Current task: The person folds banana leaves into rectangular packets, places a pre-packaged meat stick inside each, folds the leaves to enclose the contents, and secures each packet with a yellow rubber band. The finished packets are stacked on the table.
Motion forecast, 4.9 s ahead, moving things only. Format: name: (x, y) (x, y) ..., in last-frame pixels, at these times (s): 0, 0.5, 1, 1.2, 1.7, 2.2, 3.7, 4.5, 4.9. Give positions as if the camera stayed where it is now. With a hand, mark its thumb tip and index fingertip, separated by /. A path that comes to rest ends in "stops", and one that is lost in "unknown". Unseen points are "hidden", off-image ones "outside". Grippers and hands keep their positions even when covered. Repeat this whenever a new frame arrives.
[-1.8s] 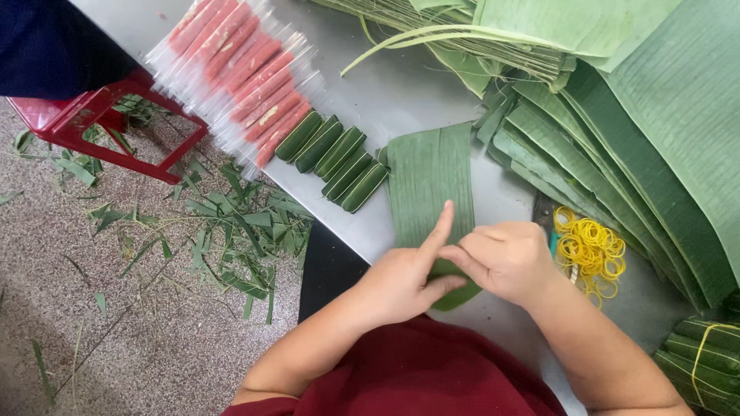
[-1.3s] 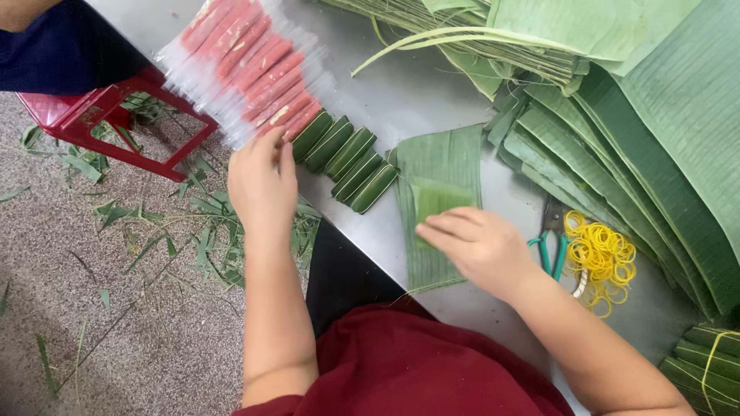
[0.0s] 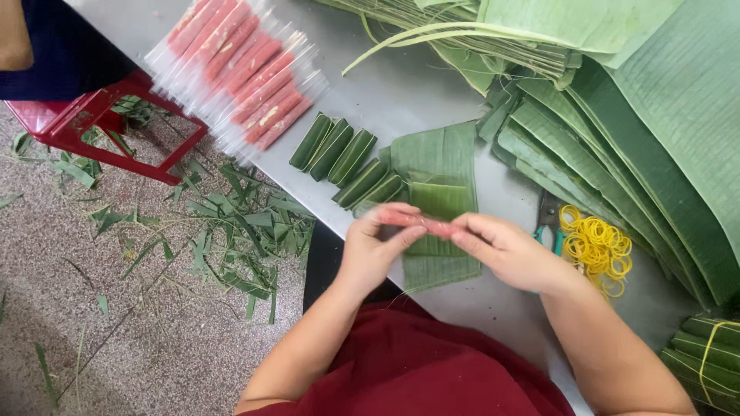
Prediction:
small folded light green banana leaf: (438, 206) (438, 206) (440, 202) (436, 197) (441, 214) (430, 232) hidden hidden hidden
plastic-wrapped pink meat stick: (421, 224) (437, 226) hidden hidden hidden hidden hidden hidden hidden
dark green banana leaf wrapper: (435, 162) (435, 162) (435, 162) (435, 162) (435, 162) (439, 196) (446, 212) (448, 188) (449, 250)
left hand: (414, 227)/(415, 221) (412, 222)/(397, 236) (429, 236)/(432, 216) (429, 230)/(429, 209) (429, 233)/(432, 213) (423, 290)/(429, 264) (432, 221)/(432, 205) (438, 205)/(439, 171) (463, 266)/(460, 233)
right hand: (461, 236)/(452, 236) (460, 230)/(476, 237) (454, 234)/(449, 214) (450, 231)/(447, 209) (453, 230)/(445, 209) (461, 257)/(446, 225) (451, 234)/(448, 209) (456, 205)/(454, 176) (470, 241)/(450, 203)

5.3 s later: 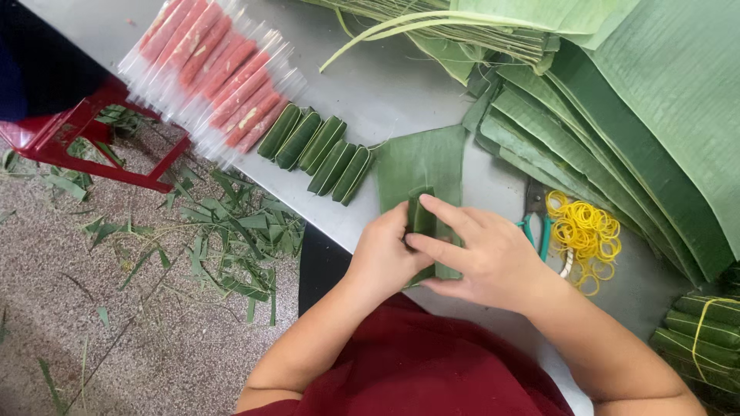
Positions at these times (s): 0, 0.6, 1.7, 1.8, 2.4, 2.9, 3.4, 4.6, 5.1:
dark green banana leaf wrapper: (422, 225) (436, 239) (451, 258) (448, 254) (462, 255) (457, 265) (420, 219) (438, 233) (407, 262)
yellow rubber band: hidden hidden hidden hidden hidden (486, 242) (428, 238) (457, 237) (422, 263)
left hand: (440, 248)/(431, 210) (441, 269)/(441, 212) (444, 289)/(446, 216) (442, 278)/(449, 213) (466, 298)/(450, 214) (443, 313)/(465, 217) (438, 271)/(411, 181) (455, 278)/(427, 190) (399, 309)/(416, 206)
right hand: (434, 278)/(419, 238) (441, 278)/(434, 225) (456, 226)/(442, 218) (457, 225)/(442, 218) (541, 210)/(543, 194) (505, 248)/(506, 238) (462, 301)/(464, 293) (456, 272)/(440, 226) (455, 195)/(434, 203)

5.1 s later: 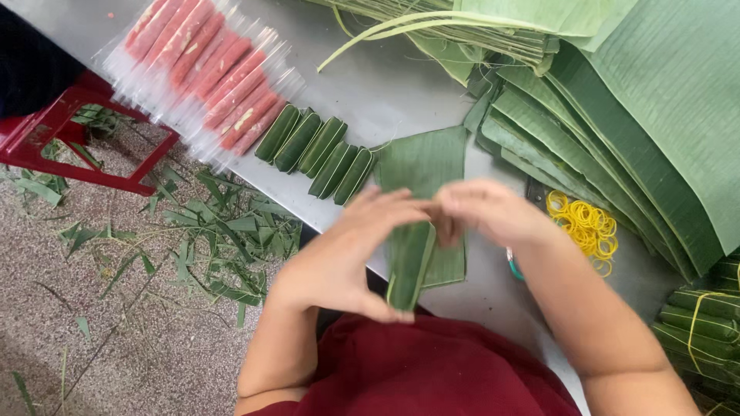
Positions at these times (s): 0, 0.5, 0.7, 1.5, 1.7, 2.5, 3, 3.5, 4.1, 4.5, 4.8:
dark green banana leaf wrapper: (410, 263) (317, 135) stops
light green banana leaf with stringy edge: (527, 15) (539, 19) (440, 81) (590, 157) (420, 194) (333, 190) (360, 210) (296, 201) (396, 271) (411, 283) (419, 251)
left hand: (401, 310)/(416, 207) (326, 185)/(328, 148) (349, 182)/(359, 152) (281, 162)/(277, 146) (400, 215)/(396, 195) (346, 205)/(332, 173) (375, 219)/(374, 201) (314, 216)/(315, 192) (384, 233)/(408, 222) (414, 271)/(428, 258) (417, 260)/(421, 249)
right hand: (455, 195)/(433, 203) (495, 31)/(488, 54) (457, 156)/(451, 163) (540, 220)/(517, 249) (448, 250)/(435, 244) (461, 301)/(438, 264) (404, 240)/(391, 227) (558, 193)/(521, 199) (419, 292)/(387, 271) (401, 265)/(427, 249) (420, 255)/(422, 237)

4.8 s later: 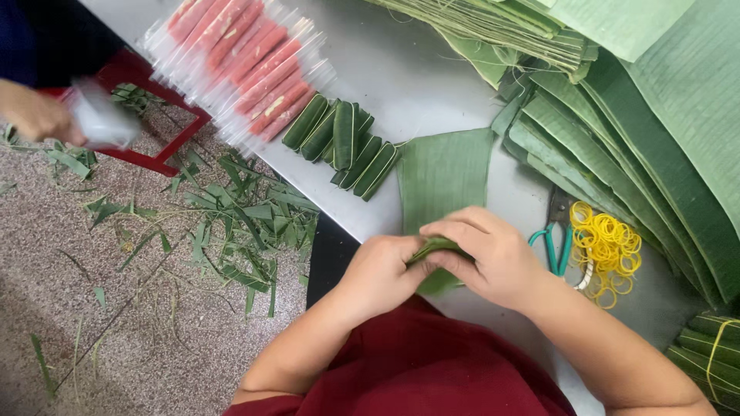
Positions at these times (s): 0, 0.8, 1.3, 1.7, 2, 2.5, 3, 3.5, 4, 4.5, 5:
light green banana leaf with stringy edge: (437, 254) (438, 209) (439, 204) (439, 204) (438, 203) (439, 191) (439, 205) (431, 236) hidden hidden hidden
plastic-wrapped pink meat stick: hidden (284, 76) (420, 227) (439, 237) (440, 235) hidden hidden hidden hidden hidden hidden
dark green banana leaf wrapper: (445, 183) (445, 183) (445, 183) (445, 183) (445, 183) (445, 183) (445, 183) (461, 190) (465, 229) (464, 227) (448, 196)
left hand: (434, 263)/(439, 252) (284, 85)/(269, 79) (408, 225)/(417, 216) (410, 231)/(394, 242) (427, 249)/(421, 230) (442, 224)/(439, 213) (436, 216)/(432, 199) (429, 300)/(435, 285) (431, 247)/(434, 231) (435, 238)/(434, 222) (432, 213)/(428, 188)
right hand: (438, 257)/(441, 239) (431, 266)/(424, 239) (453, 249)/(448, 249) (464, 243)/(473, 254) (454, 251)/(460, 238) (454, 234)/(450, 212) (452, 222)/(446, 202) (454, 250)/(446, 227) (452, 261)/(451, 243) (451, 243)/(454, 223) (452, 215)/(448, 191)

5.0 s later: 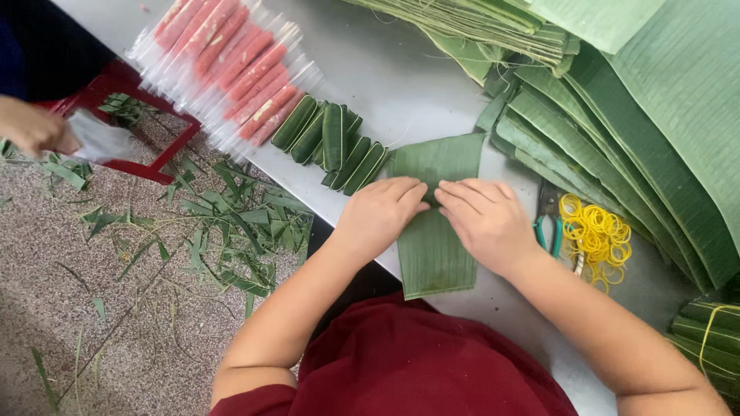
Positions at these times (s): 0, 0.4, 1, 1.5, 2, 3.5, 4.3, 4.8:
dark green banana leaf wrapper: (431, 194) (430, 196) (413, 235) (453, 255) (460, 278) (496, 279) (474, 256) (425, 236)
yellow rubber band: hidden hidden hidden hidden hidden (569, 205) (489, 246) (454, 224)
left hand: (425, 211)/(420, 186) (429, 210)/(426, 178) (438, 234)/(425, 209) (439, 296)/(442, 204) (449, 275)/(467, 245) (491, 317)/(491, 231) (469, 304)/(485, 216) (413, 280)/(439, 203)
right hand: (444, 212)/(440, 189) (449, 210)/(448, 175) (447, 257)/(440, 223) (457, 292)/(452, 229) (452, 284)/(445, 257) (571, 210)/(576, 207) (506, 256)/(501, 251) (471, 234)/(469, 231)

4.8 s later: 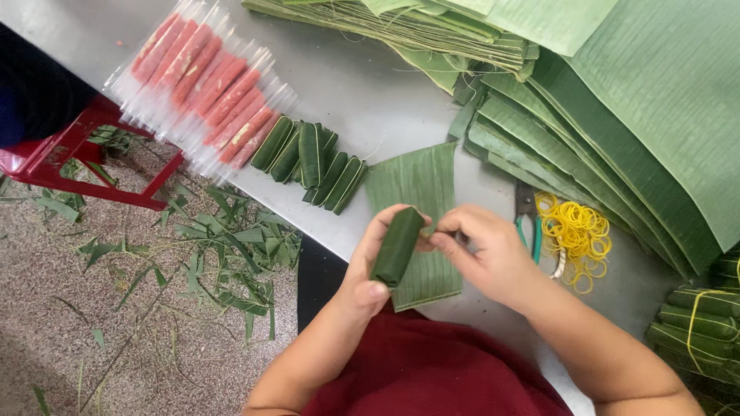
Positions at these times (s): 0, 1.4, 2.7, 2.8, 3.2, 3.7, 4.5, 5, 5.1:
dark green banana leaf wrapper: (397, 246) (424, 249) (324, 181) (327, 179) (307, 181) (312, 180) (320, 179) stops
yellow rubber band: (427, 231) (419, 253) hidden hidden hidden hidden hidden hidden hidden
large pale green banana leaf: (549, 21) (549, 21) (571, 1) outside (509, 8) (427, 66) outside (474, 20) (474, 20)
torn light green banana leaf strip: hidden hidden hidden hidden hidden hidden (98, 184) (408, 232) (408, 240)
left hand: (385, 291)/(412, 212) (444, 281)/(398, 213) (330, 204)/(334, 175) (353, 202)/(356, 176) (309, 203)/(287, 188) (329, 173)/(333, 152) (129, 161)/(126, 143) (393, 197)/(417, 200) (376, 195)/(408, 197)
right hand: (445, 240)/(445, 237) (448, 283)/(423, 249) (498, 15)/(488, 2) (529, 11)/outside (489, 55)/(488, 26) (576, 64)/(558, 52) (635, 32)/outside (423, 199)/(416, 172) (409, 268)/(396, 227)

